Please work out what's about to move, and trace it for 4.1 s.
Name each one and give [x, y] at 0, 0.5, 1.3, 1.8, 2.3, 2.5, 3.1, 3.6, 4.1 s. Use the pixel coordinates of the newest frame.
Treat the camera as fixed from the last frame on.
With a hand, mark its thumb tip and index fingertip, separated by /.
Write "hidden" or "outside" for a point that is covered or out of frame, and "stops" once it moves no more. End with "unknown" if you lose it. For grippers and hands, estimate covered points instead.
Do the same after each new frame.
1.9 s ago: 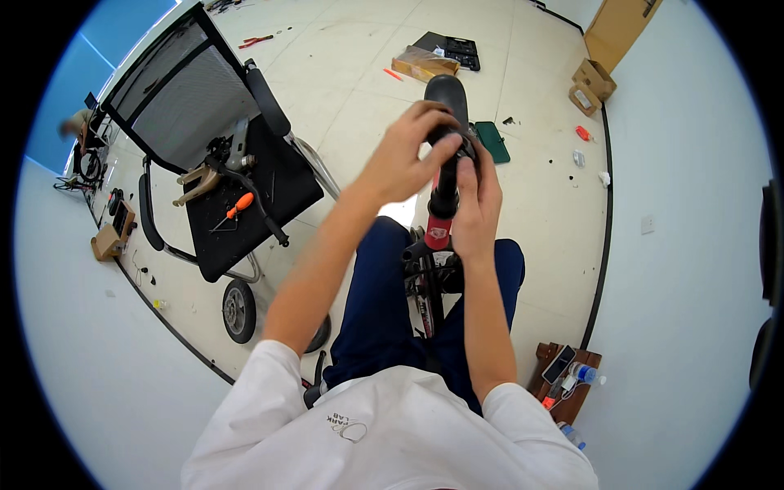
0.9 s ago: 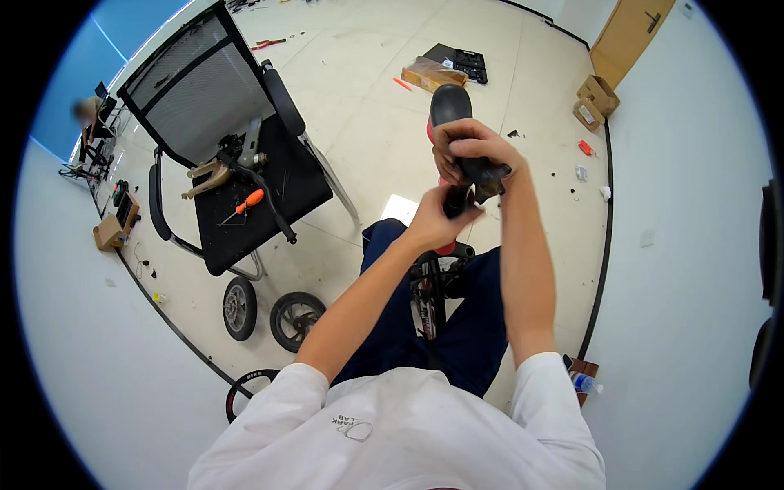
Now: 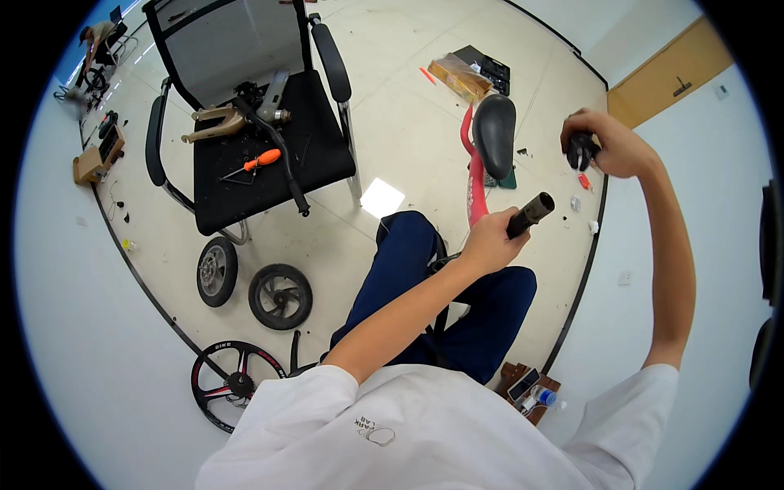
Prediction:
black stem clamp: [581, 148] [333, 147] [300, 133] stops
red bike frame with black saddle: [478, 178] [464, 164] [482, 182] [489, 192] [488, 195] [491, 192] [493, 181] [510, 194] [505, 186]
black suspension fork with wheel: [451, 272] [430, 267] [462, 288] [489, 304] [488, 304] [483, 303] [483, 304] [474, 288] [476, 285]
left hand: [527, 229]/[519, 226] [535, 235]/[526, 226] [505, 242]/[511, 217] [524, 235]/[526, 211] [525, 237]/[523, 201] [534, 222]/[523, 217] [525, 212]/[511, 217] [515, 242]/[503, 239] [503, 242]/[504, 227]
right hand: [596, 160]/[570, 143] [341, 155]/[336, 138] [478, 263]/[494, 240] [452, 246]/[474, 241] [448, 248]/[471, 244] [449, 245]/[475, 242] [441, 249]/[467, 249] [520, 249]/[531, 229] [491, 205]/[493, 211]

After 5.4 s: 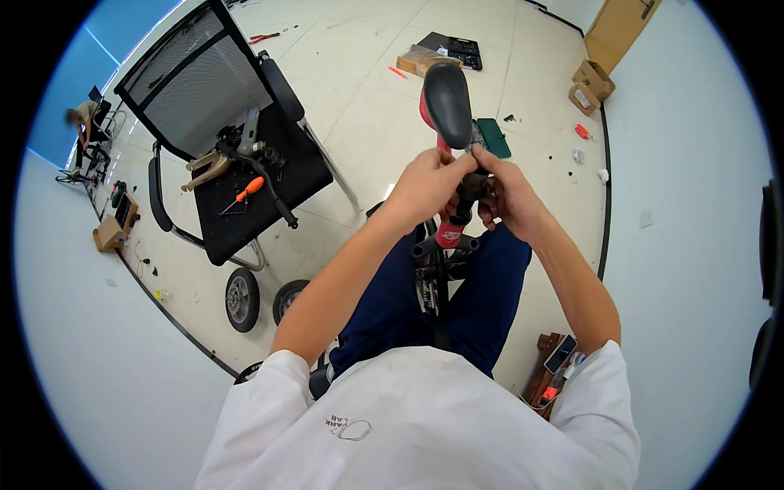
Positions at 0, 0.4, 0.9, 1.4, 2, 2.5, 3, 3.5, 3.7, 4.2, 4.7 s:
red bike frame with black saddle: [443, 149] [443, 149] [443, 149] [443, 149] [447, 152] [439, 129] stops
black suspension fork with wheel: [441, 257] [448, 257] [447, 254] [452, 235] [448, 233] [449, 233] [447, 232] [447, 232] [447, 232] [447, 232] [450, 246]
small black spacer ring: hidden hidden hidden hidden hidden hidden [472, 173] [477, 145] stops
left hand: [470, 156]/[460, 178] [480, 157]/[472, 181] [465, 156]/[465, 180] [443, 133]/[453, 136] [454, 218]/[446, 210] [474, 154]/[465, 126] [456, 168]/[463, 161] [458, 152]/[465, 147] [458, 153]/[464, 151] [452, 190]/[451, 179] [463, 235]/[450, 221]
right hand: [479, 145]/[468, 186] [490, 143]/[471, 183] [482, 158]/[472, 179] [463, 138]/[469, 146] [462, 144]/[463, 144] [458, 151]/[462, 159] [456, 184]/[469, 165] [467, 158]/[470, 140] [467, 158]/[470, 141] [467, 154]/[474, 146] [468, 165]/[472, 152]

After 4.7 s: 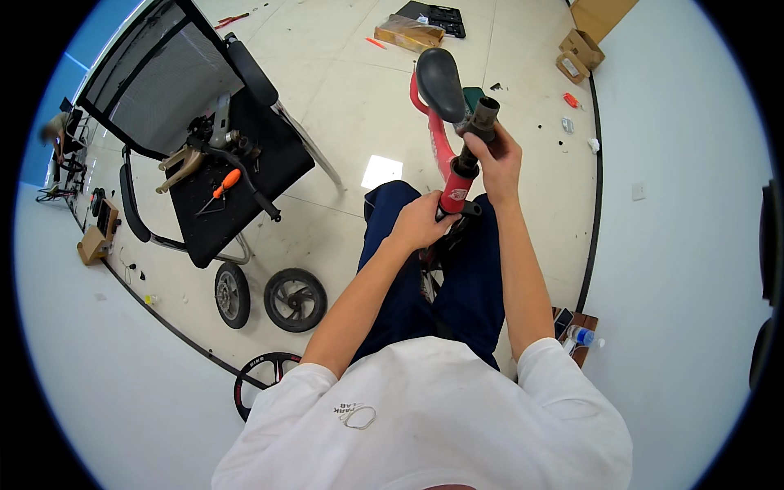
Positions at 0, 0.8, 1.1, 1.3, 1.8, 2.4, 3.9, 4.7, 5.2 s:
red bike frame with black saddle: [440, 145] [435, 119] [427, 118] [429, 114] outside [414, 48] [200, 196] [214, 197] [214, 197]
black suspension fork with wheel: [447, 233] [449, 222] [451, 220] [447, 220] [447, 220] [447, 220] [438, 224] [427, 188] [403, 123]
small black spacer ring: [479, 130] [325, 128] stops
left hand: [459, 218]/[444, 203] [453, 223]/[445, 210] [453, 222]/[445, 205] [433, 159]/[443, 165] outside/[505, 12] [434, 37]/[464, 43] [239, 200]/[225, 219] [334, 179]/[337, 185] [447, 203]/[447, 214]
right hand: [465, 146]/[469, 131] [453, 153]/[462, 147] [456, 151]/[464, 140] [456, 152]/[466, 132] [487, 37]/[511, 22] [435, 73]/[457, 51] [455, 162]/[465, 183] [451, 193]/[458, 204] [403, 184]/[412, 169]

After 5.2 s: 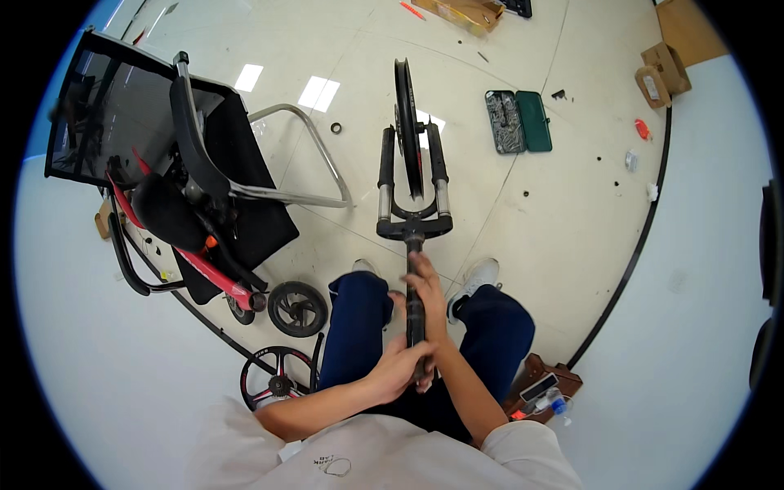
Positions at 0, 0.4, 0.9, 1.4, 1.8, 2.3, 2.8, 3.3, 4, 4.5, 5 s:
red bike frame with black saddle: [202, 263] [202, 263] [163, 243] [126, 198] [126, 198] [126, 198] hidden hidden hidden hidden hidden
black suspension fork with wheel: [413, 196] [415, 134] [400, 54] outside outside outside outside [161, 1] [134, 27] [118, 42] [107, 53]
left hand: [434, 345]/[432, 351] [464, 289]/[459, 299] [223, 302]/[239, 324] [333, 264]/[345, 274] [215, 76]/[228, 88] [200, 26]/[212, 31] [113, 71]/[119, 71] [105, 69]/[110, 69] [75, 103]/[78, 104] [92, 89]/[95, 90] [83, 99]/[86, 100]
right hand: [397, 289]/[411, 274] [436, 254]/[435, 274] [482, 127]/[500, 130] [392, 4]/outside outside outside outside outside [148, 14]/[148, 11] [131, 31]/[130, 27] [115, 49]/[114, 46]

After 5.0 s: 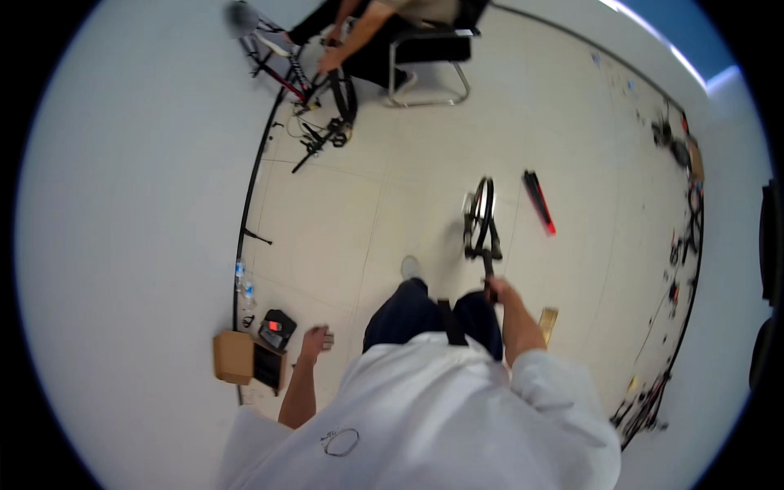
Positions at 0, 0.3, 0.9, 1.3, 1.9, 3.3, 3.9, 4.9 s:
black suspension fork with wheel: [481, 233] [497, 178] [528, 104] [546, 74] [593, 49] [706, 94] [615, 124] [607, 148]
left hand: [326, 323]/[329, 327] [323, 223]/[326, 228] [416, 193]/[414, 203] [461, 69]/[461, 78] [503, 23]/[500, 30] [660, 72]/[656, 65] [590, 90]/[593, 84] [582, 121]/[583, 114]
right hand: [480, 277]/[486, 283] [482, 223]/[485, 227] [530, 132]/[536, 134] [553, 92]/[561, 92] [596, 56]/[602, 59] [636, 54]/[633, 57] [592, 71]/[587, 64] [579, 98]/[574, 96]

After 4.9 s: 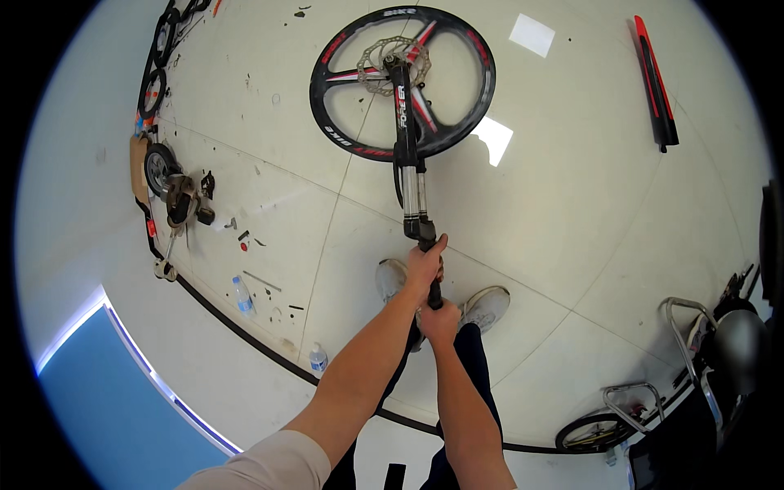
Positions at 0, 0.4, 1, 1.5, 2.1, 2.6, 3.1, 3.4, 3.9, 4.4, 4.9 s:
black suspension fork with wheel: [407, 129] [408, 120] [402, 124] [383, 100] [383, 100] [383, 100] [383, 100] [383, 100] [383, 100] [383, 100] hidden
left hand: [446, 236]/[434, 255] [448, 225]/[438, 243] [450, 223]/[439, 232] [345, 361]/[340, 356] [209, 356]/[228, 354] outside [309, 49]/[294, 90] unknown
right hand: [423, 300]/[430, 307] [427, 286]/[433, 295] [434, 275]/[446, 275] [534, 444]/[538, 443] [652, 404]/[643, 398] unknown

